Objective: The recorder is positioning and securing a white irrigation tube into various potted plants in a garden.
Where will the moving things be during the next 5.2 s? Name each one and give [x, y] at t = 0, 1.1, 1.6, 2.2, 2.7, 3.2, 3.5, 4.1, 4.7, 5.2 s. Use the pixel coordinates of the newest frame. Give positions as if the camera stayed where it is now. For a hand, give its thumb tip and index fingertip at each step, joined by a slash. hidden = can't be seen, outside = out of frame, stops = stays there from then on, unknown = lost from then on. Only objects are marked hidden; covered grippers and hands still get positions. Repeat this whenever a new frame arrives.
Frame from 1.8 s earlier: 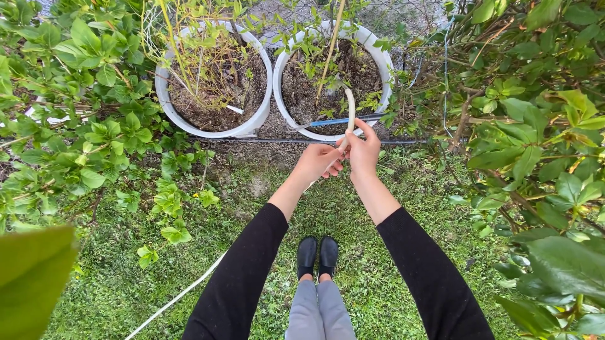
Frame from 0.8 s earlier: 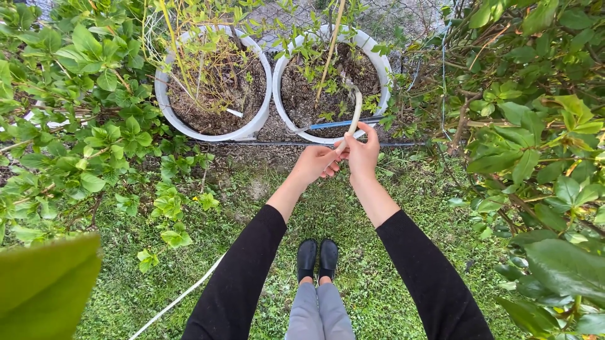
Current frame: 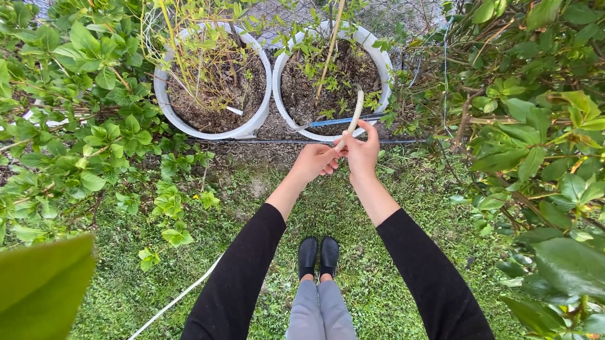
white irrigation hose: [350, 131] [347, 135] [338, 148] [338, 173] [353, 206] [382, 257] [406, 294] [411, 333] outside outside
left hand: [336, 151]/[338, 160] [334, 155]/[336, 163] [325, 169]/[327, 177] [325, 194]/[326, 202] [341, 226]/[343, 234] [371, 281]/[370, 287] [393, 320]/[392, 325] outside outside outside
right hand: [346, 132]/[355, 123] [343, 135]/[353, 126] [334, 149]/[343, 138] [334, 174]/[344, 163] [351, 207]/[360, 194] [380, 261]/[387, 246] [402, 297]/[408, 280] [408, 338]/[416, 319] outside/[479, 333] outside/[533, 339]

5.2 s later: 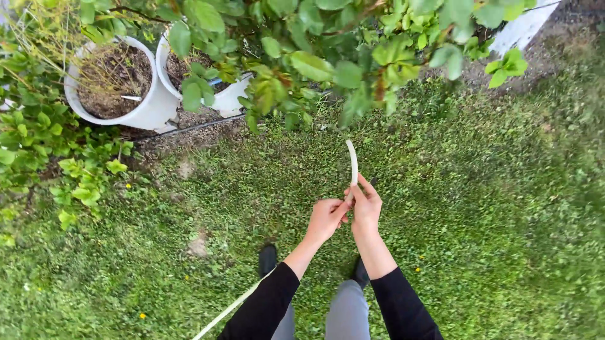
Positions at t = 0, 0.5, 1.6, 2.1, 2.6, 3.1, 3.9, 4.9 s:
white irrigation hose: [354, 183] [430, 165] [493, 88] [530, 49] [568, 34] outside outside [603, 60]
left hand: [349, 202]/[350, 212] [428, 186]/[427, 194] [499, 111]/[497, 122] [547, 69]/[546, 77] [593, 52]/[591, 62] outside outside outside/[594, 81]
right hand: [354, 185]/[356, 174] [429, 168]/[429, 158] [494, 90]/[488, 83] [528, 51]/[519, 44] [566, 37]/[555, 31] outside outside [590, 67]/[591, 56]

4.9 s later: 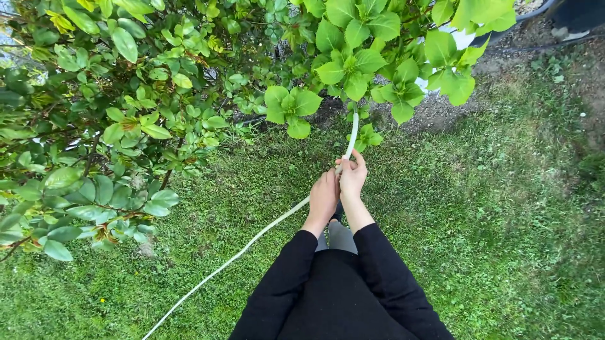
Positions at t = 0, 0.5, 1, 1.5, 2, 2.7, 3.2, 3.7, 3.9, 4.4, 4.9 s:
white irrigation hose: [347, 156] [348, 162] [347, 165] [341, 167] [338, 165] [334, 163] [329, 162] [324, 160] stops
left hand: [338, 177]/[334, 173] [340, 183]/[336, 180] [341, 182]/[337, 183] [334, 185]/[332, 184] [331, 182]/[328, 183] [327, 181]/[322, 186] [323, 177]/[321, 177] [320, 171]/[318, 175] stops
right hand: [345, 159]/[350, 149] [346, 163]/[351, 155] [346, 165]/[350, 156] [340, 168]/[344, 159] [337, 166]/[340, 158] [335, 161]/[332, 157] [330, 160]/[329, 156] [325, 157]/[325, 153] stops

